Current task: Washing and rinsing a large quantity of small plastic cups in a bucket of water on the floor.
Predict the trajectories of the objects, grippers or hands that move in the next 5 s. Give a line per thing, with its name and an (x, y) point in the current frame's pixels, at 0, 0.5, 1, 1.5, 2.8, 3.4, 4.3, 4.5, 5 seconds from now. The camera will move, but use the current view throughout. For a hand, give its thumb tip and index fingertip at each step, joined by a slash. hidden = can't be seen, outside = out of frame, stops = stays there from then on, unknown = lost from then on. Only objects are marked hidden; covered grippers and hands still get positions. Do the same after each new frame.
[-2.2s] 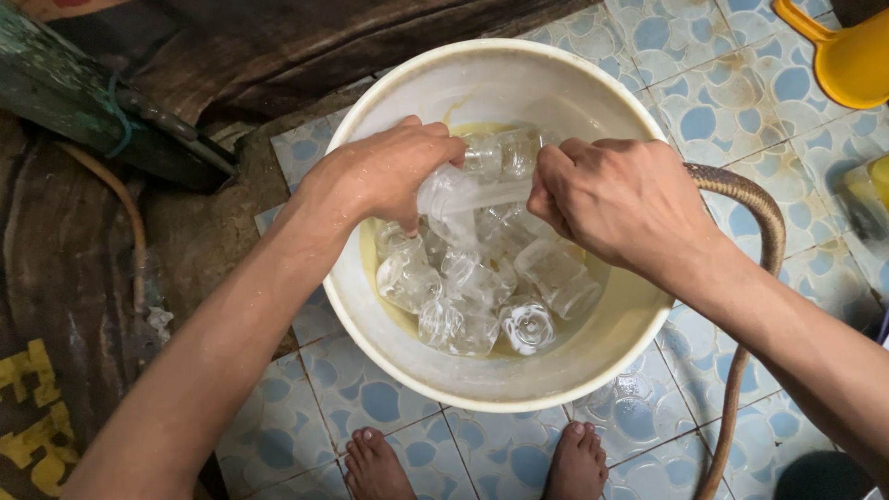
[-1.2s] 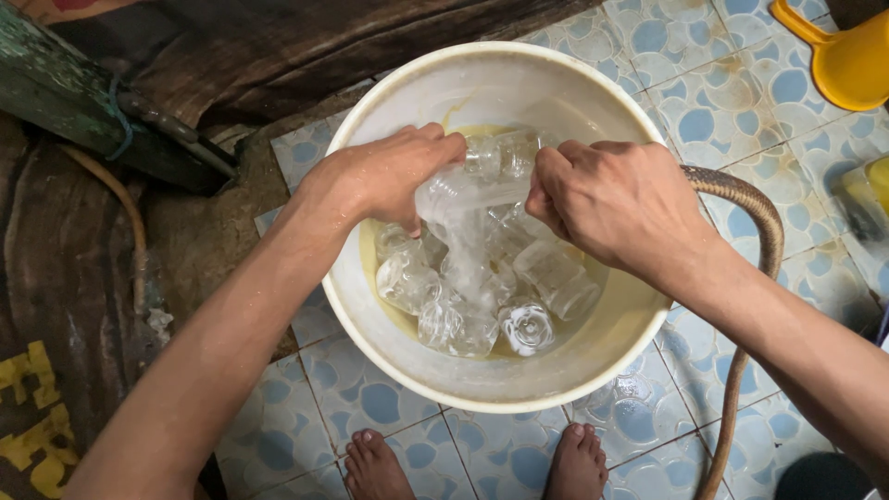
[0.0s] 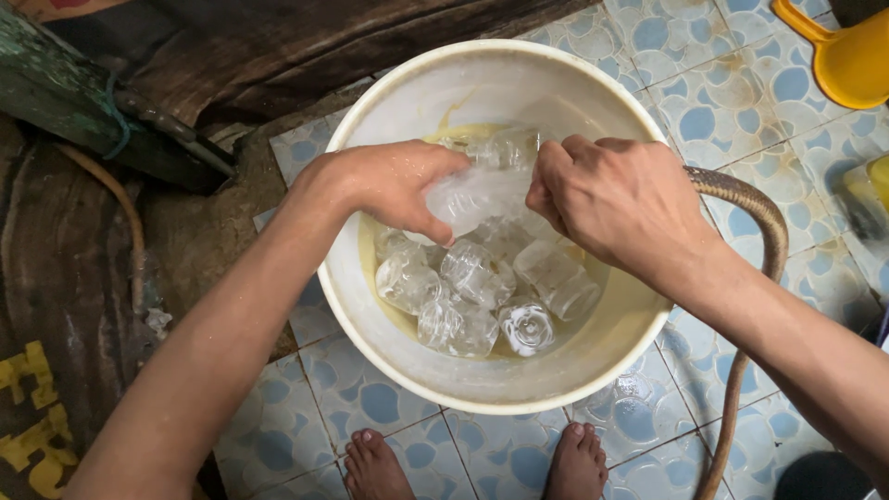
brown hose with spray nozzle: (775, 233) (778, 234) (783, 234) (793, 251) (818, 264) (820, 256) (855, 232) (827, 244) (810, 235)
small clear plastic cup: (461, 199) (463, 204) (458, 187) (465, 178) hidden hidden hidden hidden hidden
left hand: (436, 241)/(458, 171) (435, 238)/(461, 172) (433, 234)/(461, 170) (438, 222)/(475, 158) (580, 433)/(592, 434) (577, 436)/(587, 435) (398, 360)/(413, 372) (481, 244)/(463, 224) (419, 226)/(412, 217)
right hand: (534, 175)/(567, 174) (538, 176)/(567, 180) (530, 184)/(567, 166) (527, 183)/(558, 165) (542, 171)/(564, 161) (546, 172)/(568, 162) (540, 155)/(559, 136) (556, 160)/(556, 162) (537, 155)/(546, 149)

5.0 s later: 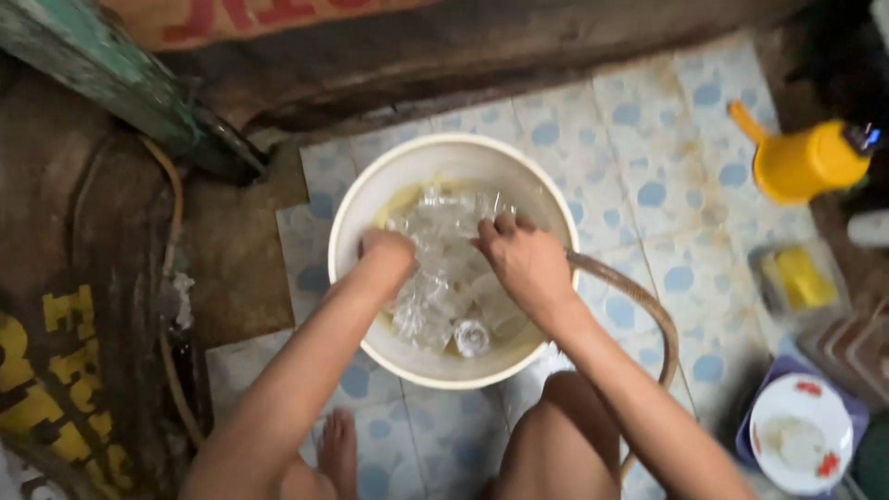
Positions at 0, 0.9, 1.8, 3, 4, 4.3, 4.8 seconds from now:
brown hose with spray nozzle: (664, 324) (634, 308) (622, 319) (619, 319) (632, 311) stops
small clear plastic cup: hidden (420, 272) (419, 278) (428, 267) (420, 258) stops
left hand: (399, 273)/(396, 264) (417, 242)/(416, 251) (432, 237)/(416, 245) (436, 280)/(422, 246) (422, 297)/(419, 245) (422, 295)/(415, 249) (410, 300)/(413, 234)
right hand: (483, 237)/(492, 233) (475, 252)/(490, 249) (458, 260)/(478, 266) (462, 262)/(485, 268) (486, 245)/(514, 265) stops

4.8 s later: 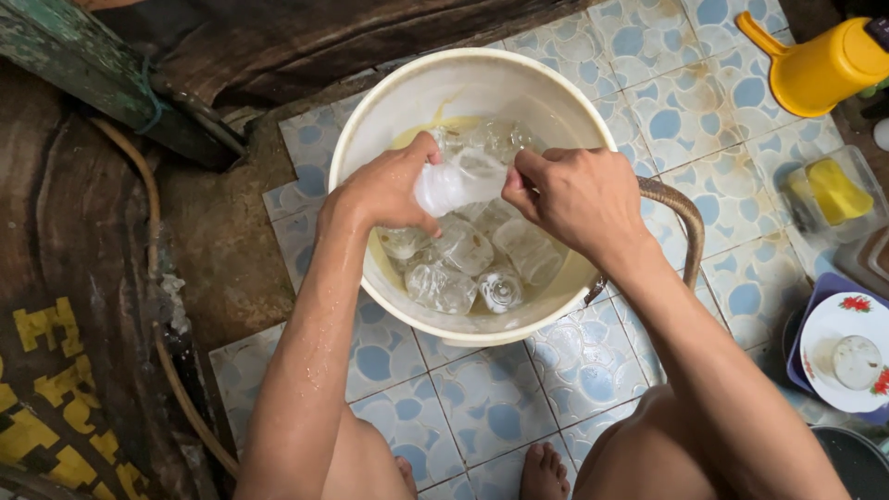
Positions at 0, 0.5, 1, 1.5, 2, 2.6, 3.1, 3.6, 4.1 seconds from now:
left hand: (434, 239)/(429, 166) (422, 248)/(435, 178) (428, 231)/(430, 167) (449, 231)/(430, 175) (453, 208)/(428, 188) (472, 186)/(440, 197) (423, 226)/(420, 160) (428, 225)/(431, 155) (436, 227)/(427, 175)
right hand: (515, 169)/(546, 189) (514, 175)/(544, 192) (514, 175)/(543, 192) (515, 177)/(543, 192) (508, 182)/(538, 194) (510, 177)/(539, 191) (509, 144)/(544, 170) (507, 146)/(539, 163) (511, 154)/(539, 168)

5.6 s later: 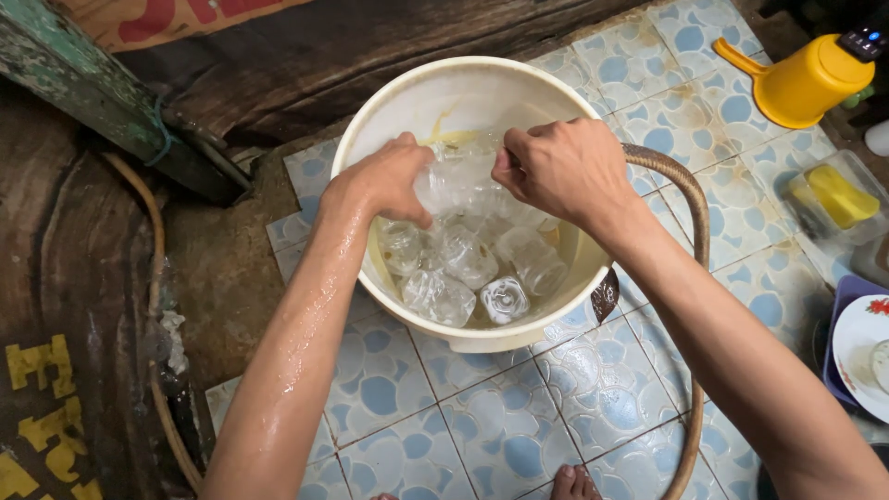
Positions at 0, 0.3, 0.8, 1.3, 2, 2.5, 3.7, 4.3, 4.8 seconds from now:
small clear plastic cup: hidden hidden hidden hidden hidden hidden hidden (435, 239) (446, 220)
left hand: (425, 231)/(430, 174) (426, 234)/(436, 160) (434, 216)/(447, 157) (436, 220)/(449, 159) (431, 230)/(444, 164) (426, 235)/(437, 177) (437, 318)/(431, 283) (453, 223)/(443, 201) (475, 185)/(451, 189)
right hand: (510, 154)/(538, 166) (513, 155)/(540, 169) (511, 143)/(540, 163) (510, 141)/(538, 160) (510, 148)/(540, 167) (510, 152)/(541, 170) (490, 181)/(534, 191) (491, 189)/(528, 197) (494, 188)/(529, 188)

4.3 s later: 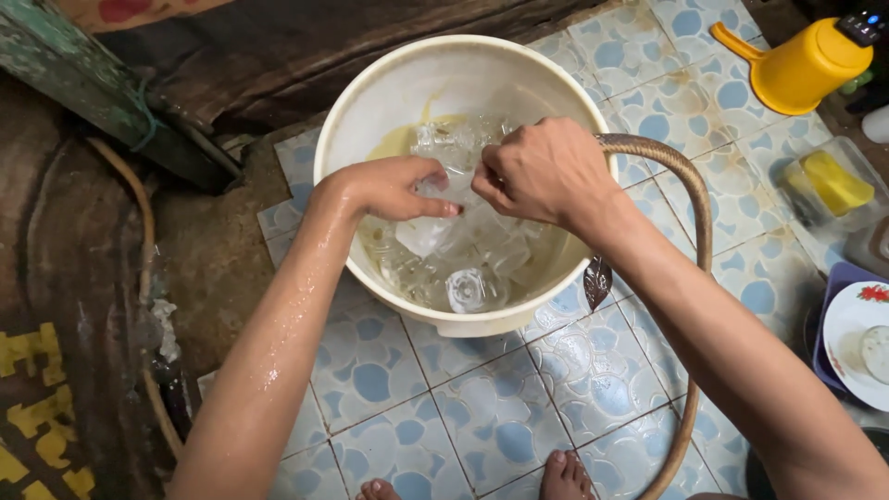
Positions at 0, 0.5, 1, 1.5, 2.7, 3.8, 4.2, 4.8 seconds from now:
small clear plastic cup: (429, 226) (440, 207) (420, 220) (416, 205) (441, 176) (438, 177) (443, 185) (439, 176)
left hand: (447, 210)/(437, 188) (469, 171)/(446, 176) (458, 222)/(438, 212) (444, 224)/(424, 182) (416, 221)/(435, 157) (433, 228)/(426, 159) (423, 232)/(425, 166) (418, 232)/(437, 155)
right hand: (486, 175)/(524, 183) (489, 174)/(525, 174) (491, 167)/(526, 173) (498, 155)/(526, 164) stops

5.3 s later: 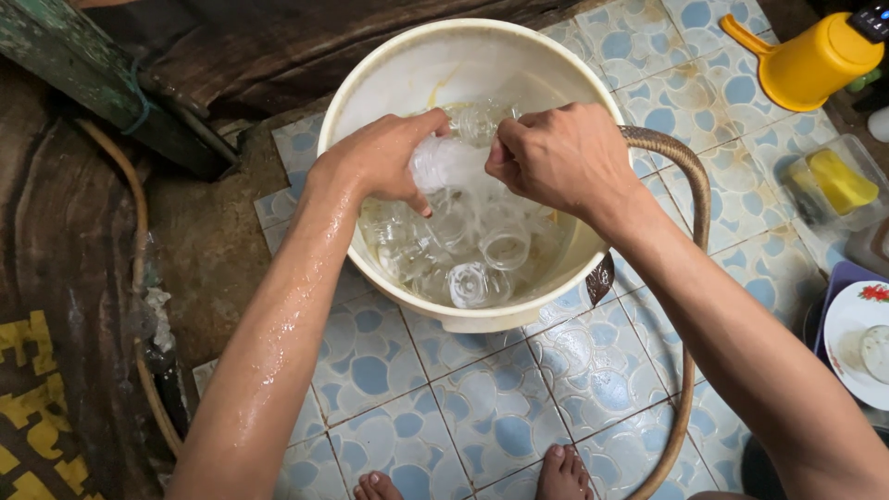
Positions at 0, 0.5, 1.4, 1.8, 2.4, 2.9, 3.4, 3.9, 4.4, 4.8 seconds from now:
left hand: (414, 226)/(436, 146) (416, 203)/(437, 145) (391, 190)/(426, 126) (404, 194)/(422, 120) (425, 214)/(419, 131) (394, 204)/(419, 134) (404, 201)/(420, 129) (409, 215)/(422, 137) (391, 200)/(423, 131) (403, 206)/(410, 125)
right hand: (507, 145)/(529, 155) (506, 144)/(530, 154) (510, 125)/(530, 145) (510, 119)/(528, 139) (509, 123)/(526, 137) stops

